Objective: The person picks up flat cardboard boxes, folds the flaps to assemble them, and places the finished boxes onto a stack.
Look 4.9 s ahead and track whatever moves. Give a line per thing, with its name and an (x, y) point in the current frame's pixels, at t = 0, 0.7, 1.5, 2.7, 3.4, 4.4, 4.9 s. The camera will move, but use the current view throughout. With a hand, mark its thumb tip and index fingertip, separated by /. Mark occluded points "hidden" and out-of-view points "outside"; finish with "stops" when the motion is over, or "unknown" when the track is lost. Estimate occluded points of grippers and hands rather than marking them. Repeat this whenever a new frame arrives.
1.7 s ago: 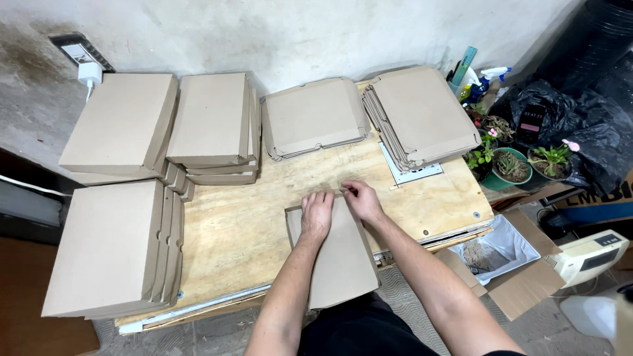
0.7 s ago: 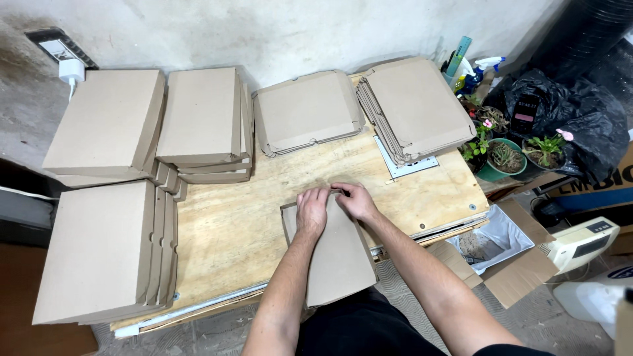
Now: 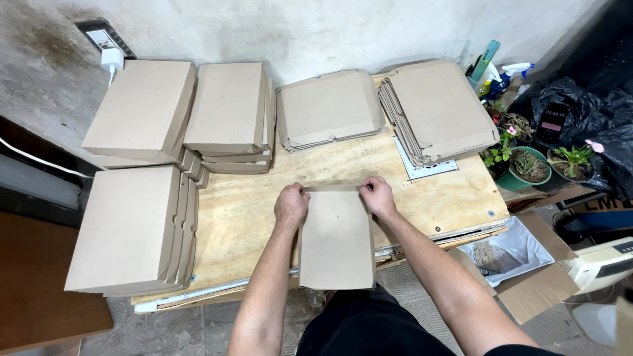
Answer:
brown cardboard box tray: (336, 237) (338, 242) (330, 207) (341, 141) stops
brown cardboard box lid: (440, 109) (440, 109) (440, 109) (440, 109) (440, 109) (449, 104) (461, 78)
left hand: (310, 196)/(304, 191) (340, 196)/(337, 189) (284, 193)/(276, 187) (311, 154)/(301, 134) (434, 161)/(432, 151) (449, 145)/(447, 137) (446, 150)/(440, 138)
right hand: (361, 187)/(361, 185) (353, 198)/(355, 193) (366, 177)/(369, 174) (392, 176)/(399, 161) (453, 166)/(448, 161) (494, 131)/(483, 140) (497, 114)/(502, 107)

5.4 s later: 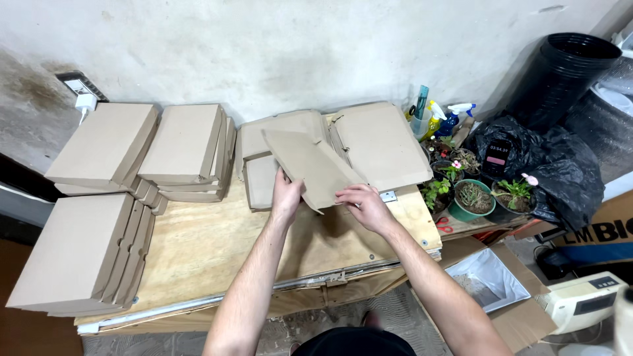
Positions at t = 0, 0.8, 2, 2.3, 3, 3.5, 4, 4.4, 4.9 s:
brown cardboard box lid: (313, 168) (298, 194) (301, 261) (301, 263) (302, 267) (303, 268) (305, 267) (300, 264) (304, 267)
left hand: (310, 172)/(284, 162) (269, 220)/(258, 198) (278, 226)/(277, 225) (301, 223)/(300, 225) (324, 234)/(327, 224) (321, 236)/(326, 223) (304, 237)/(301, 218) (264, 239)/(253, 224) (260, 235)/(262, 229)
right hand: (347, 202)/(336, 200) (357, 189)/(368, 179) (336, 218)/(345, 210) (341, 228)/(341, 217) (340, 227)/(334, 221) (337, 231)/(330, 223) (323, 229)/(320, 223) (313, 228)/(312, 225) (313, 232)/(312, 231)

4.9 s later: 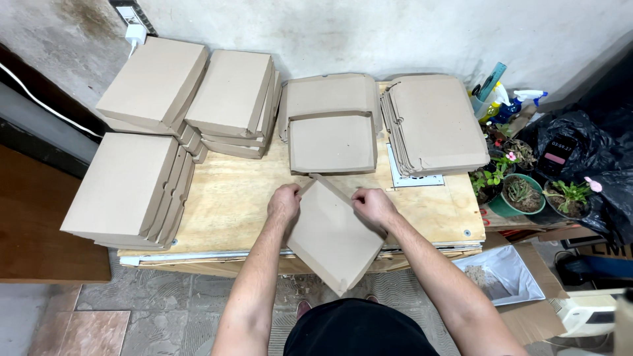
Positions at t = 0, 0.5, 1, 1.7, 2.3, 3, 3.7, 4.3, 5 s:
brown cardboard box lid: (334, 234) (346, 249) (346, 251) (337, 246) (342, 232) (334, 233) stops
left hand: (298, 196)/(300, 190) (352, 194)/(353, 196) (359, 197)/(355, 198) (352, 197)/(356, 189) (321, 196)/(323, 193) (358, 197)/(360, 201) (350, 198)/(353, 200) (294, 198)/(274, 194) (286, 210)/(276, 203)
right hand: (355, 201)/(353, 200) (369, 192)/(365, 187) (368, 195)/(362, 191) (365, 200)/(362, 197) (377, 202)/(384, 204) (375, 199)/(373, 194) (372, 200)/(367, 198) (374, 196)/(372, 196) (376, 209)/(377, 208)

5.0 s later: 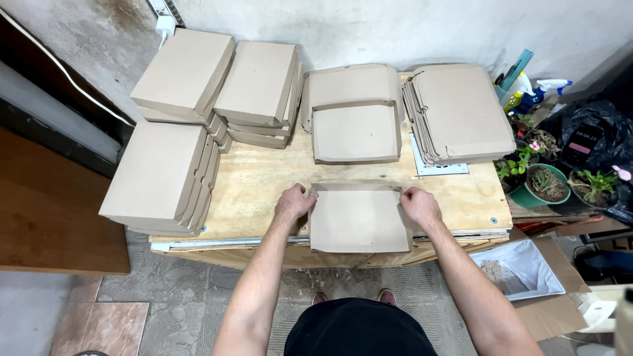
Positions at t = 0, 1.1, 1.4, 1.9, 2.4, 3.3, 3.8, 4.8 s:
brown cardboard box tray: (356, 133) (356, 133) (356, 133) hidden hidden (359, 187) (368, 192) (369, 188)
brown cardboard box lid: (359, 219) (358, 122) (357, 124) (357, 121) (357, 120) (361, 158) (367, 162) (370, 158)
left hand: (315, 198)/(304, 192) (305, 124)/(306, 120) (317, 138)/(310, 126) (322, 143)/(313, 127) (319, 145)/(309, 127) (326, 184)/(318, 172) (330, 191)/(322, 185) (327, 178)/(323, 169)
right hand: (403, 198)/(403, 197) (413, 119)/(417, 112) (400, 127)/(408, 116) (396, 137)/(405, 130) (393, 148)/(403, 132) (401, 180)/(405, 168) (410, 185)/(415, 174) (413, 177)/(417, 177)

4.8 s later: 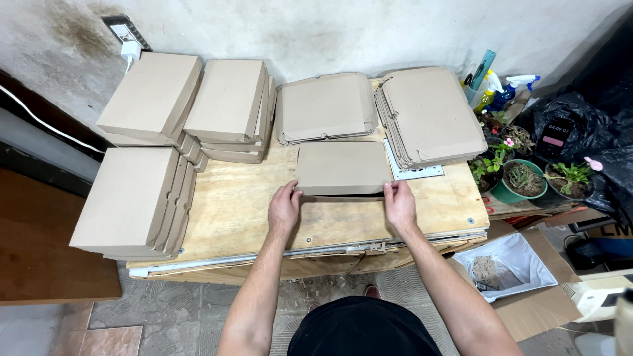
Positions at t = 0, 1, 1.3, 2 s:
right hand: (385, 183)/(390, 182) (304, 219)/(309, 197) (303, 218)/(309, 200) (312, 210)/(312, 192)

